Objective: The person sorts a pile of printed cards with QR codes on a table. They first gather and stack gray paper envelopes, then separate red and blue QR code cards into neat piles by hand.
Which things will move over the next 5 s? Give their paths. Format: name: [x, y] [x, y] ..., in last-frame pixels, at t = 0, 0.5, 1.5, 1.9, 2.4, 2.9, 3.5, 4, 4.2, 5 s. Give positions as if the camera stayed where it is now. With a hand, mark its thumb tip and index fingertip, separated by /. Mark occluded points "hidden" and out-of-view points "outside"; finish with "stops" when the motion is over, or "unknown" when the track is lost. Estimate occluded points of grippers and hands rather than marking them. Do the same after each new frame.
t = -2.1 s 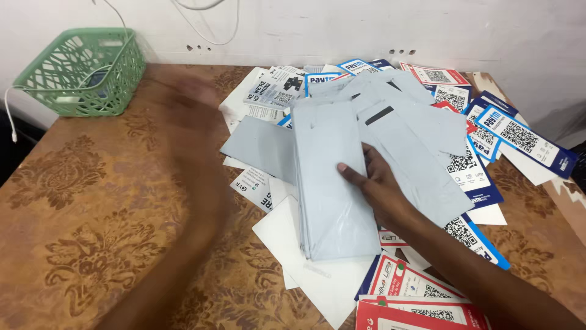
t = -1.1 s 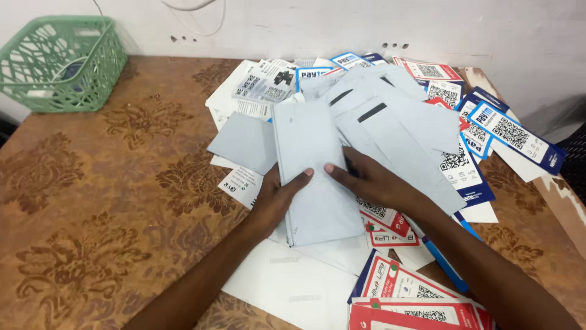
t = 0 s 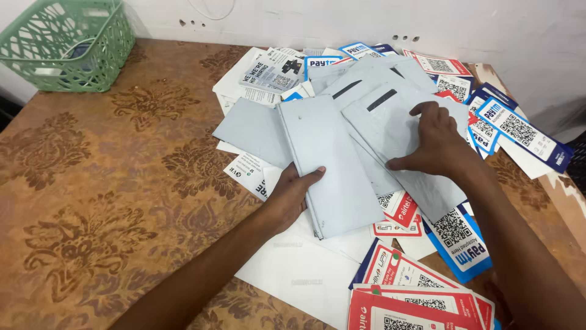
stack of gray envelopes: [330, 165] [331, 173] [338, 112] [322, 126] [319, 176] [315, 166] [323, 180] [324, 180] [321, 185] [318, 126]
gray envelope: [410, 151] [395, 148] hidden hidden hidden hidden hidden hidden hidden hidden
gray envelope: hidden hidden hidden hidden [370, 126] [376, 116] [371, 129] [384, 125] [365, 120] [324, 126]
left hand: [322, 170]/[322, 164] [318, 164]/[319, 162] [323, 132]/[302, 103] [332, 154]/[320, 132] [313, 162]/[309, 155] [302, 146]/[300, 142] [313, 163]/[313, 160] [312, 162]/[310, 161] [287, 141]/[304, 150] [329, 155]/[316, 128]
right hand: [390, 169]/[416, 113] [385, 145]/[393, 99] [354, 131]/[359, 113] [343, 152]/[352, 110] [373, 166]/[391, 117] [333, 162]/[333, 129] [369, 166]/[389, 118] [394, 125]/[402, 109] [386, 119]/[387, 103] [337, 158]/[350, 112]

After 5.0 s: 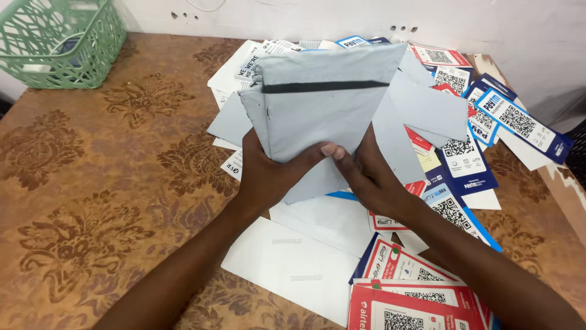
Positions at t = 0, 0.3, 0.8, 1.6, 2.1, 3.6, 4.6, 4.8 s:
stack of gray envelopes: [316, 119] [319, 114] [318, 181] [319, 179] [314, 136] [326, 142] [320, 145] [321, 144]
gray envelope: [398, 138] [398, 138] [369, 117] [360, 106] hidden hidden hidden hidden
gray envelope: hidden hidden hidden hidden [402, 94] [402, 94] [406, 91] [410, 79]
left hand: [327, 149]/[314, 122] [329, 155]/[320, 127] [313, 163]/[311, 157] [294, 135]/[294, 136] [307, 113]/[300, 113] [287, 125]/[281, 123] [286, 130]/[278, 130] [285, 130]/[278, 129]
right hand: [335, 152]/[348, 105] [326, 157]/[342, 110] [350, 164]/[372, 116] [391, 110]/[359, 97] [328, 166]/[336, 120] [366, 136]/[387, 132] [436, 119]/[468, 86] [464, 81]/[473, 69]

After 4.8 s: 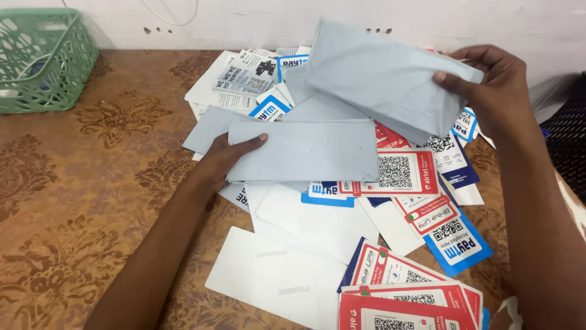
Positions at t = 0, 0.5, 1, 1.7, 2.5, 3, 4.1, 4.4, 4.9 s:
stack of gray envelopes: [303, 151] [302, 160] [307, 151] [309, 158] [309, 160] [311, 161] [309, 153] stops
gray envelope: [385, 81] [313, 156] hidden hidden hidden hidden hidden hidden hidden
gray envelope: hidden [380, 92] [380, 92] [380, 92] [392, 86] [315, 150] hidden hidden hidden
gray envelope: hidden [322, 107] [322, 107] [322, 107] [322, 107] [322, 107] [322, 107] [345, 93] [355, 79]
left hand: [263, 140]/[259, 139] [221, 106]/[248, 117] [269, 136]/[255, 121] [277, 153]/[270, 136] [269, 136]/[263, 136] [226, 115]/[253, 120] [273, 154]/[266, 137] [274, 146]/[265, 139] [271, 141]/[263, 134]
right hand: [439, 79]/[447, 67] [356, 124]/[372, 107] [358, 120]/[379, 102] [386, 112]/[380, 129] [432, 86]/[439, 75] [364, 117]/[372, 111] [359, 127]/[372, 127] [378, 83]/[390, 69] [403, 49]/[405, 60]

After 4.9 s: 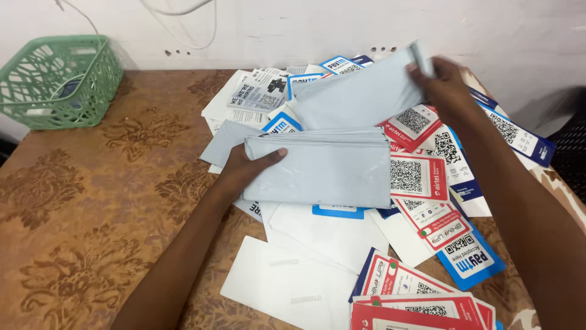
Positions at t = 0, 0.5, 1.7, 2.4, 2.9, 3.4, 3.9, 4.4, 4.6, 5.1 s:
stack of gray envelopes: [318, 169] [318, 178] [325, 175] [325, 172] [321, 172] [324, 180] [326, 163] [328, 167] [330, 178] [323, 196]
gray envelope: [364, 94] [351, 126] [327, 185] hidden hidden hidden hidden hidden hidden hidden
gray envelope: [333, 90] [333, 90] [333, 90] [355, 97] [413, 59] [342, 173] [337, 203] [333, 204] [328, 205] hidden
left hand: [284, 154]/[276, 147] [270, 138]/[274, 147] [288, 176]/[278, 158] [291, 171]/[281, 156] [283, 156]/[275, 154] [258, 131]/[267, 147] [250, 131]/[267, 154] [256, 138]/[270, 149] [248, 140]/[259, 155] [277, 200]/[261, 165]
right hand: [411, 65]/[413, 75] [422, 127]/[420, 127] [361, 191]/[384, 154] [388, 98]/[417, 85] [468, 65]/[474, 56] [401, 170]/[413, 152] [401, 197]/[404, 173] [389, 205]/[396, 190] [384, 216]/[401, 190] [376, 203]/[405, 151]

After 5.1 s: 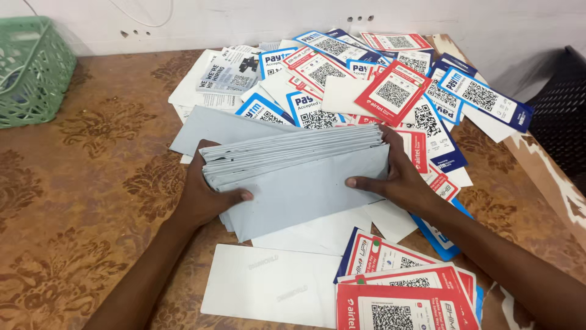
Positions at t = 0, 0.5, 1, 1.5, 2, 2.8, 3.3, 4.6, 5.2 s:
stack of gray envelopes: [298, 182] [298, 142] [305, 147] [306, 157] [315, 134] [316, 126] [318, 127] [311, 145] [292, 155]
gray envelope: [215, 130] [215, 130] [215, 130] [215, 130] [239, 154] [201, 133] [140, 114] hidden hidden
left hand: [248, 189]/[230, 153] [255, 168]/[231, 132] [253, 159]/[238, 136] [255, 141]/[240, 138] [205, 158]/[177, 158] [137, 110]/[136, 115] [84, 103]/[82, 100] [271, 142]/[244, 98] [244, 149]/[228, 125]
right hand: [351, 184]/[378, 129] [349, 154]/[384, 99] [351, 145]/[361, 124] [344, 138]/[353, 134] [354, 126]/[358, 129] [366, 122]/[365, 126] [362, 121]/[367, 126] [349, 151]/[365, 128] [334, 144]/[347, 124]

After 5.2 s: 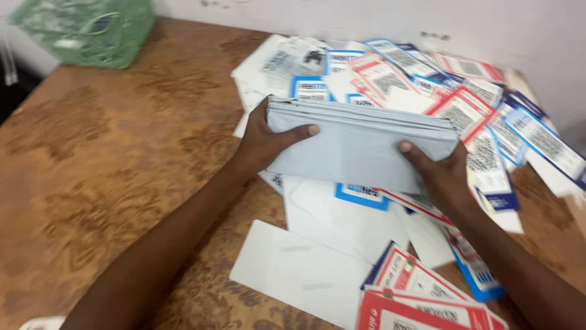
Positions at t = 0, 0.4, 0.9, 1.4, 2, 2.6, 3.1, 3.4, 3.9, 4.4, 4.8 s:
stack of gray envelopes: [359, 147] [176, 148] [9, 148] [6, 119] [7, 121] [130, 72] stops
red Airtel QR card: hidden hidden hidden hidden hidden [354, 152] [375, 149] [394, 140] [363, 151] stops
red Airtel QR card: [461, 114] [461, 114] [461, 114] [461, 114] [461, 114] [461, 114] [461, 114] [461, 114] [461, 114] [465, 100] [458, 98]
left hand: [316, 130]/[303, 104] [98, 160]/[101, 163] outside outside outside [97, 122]/[65, 98] [336, 162]/[325, 130] [367, 141]/[343, 121] [350, 145]/[352, 124] [348, 148]/[351, 125] [346, 148]/[348, 125]
right hand: [403, 145]/[417, 129] [213, 90]/[226, 93] [73, 110]/[86, 83] [30, 126]/[23, 96] [40, 113]/[45, 87] [330, 178]/[320, 151] [385, 182]/[391, 138] [415, 149]/[409, 138] [443, 135]/[457, 118] [431, 134]/[451, 112] [454, 120]/[454, 120]

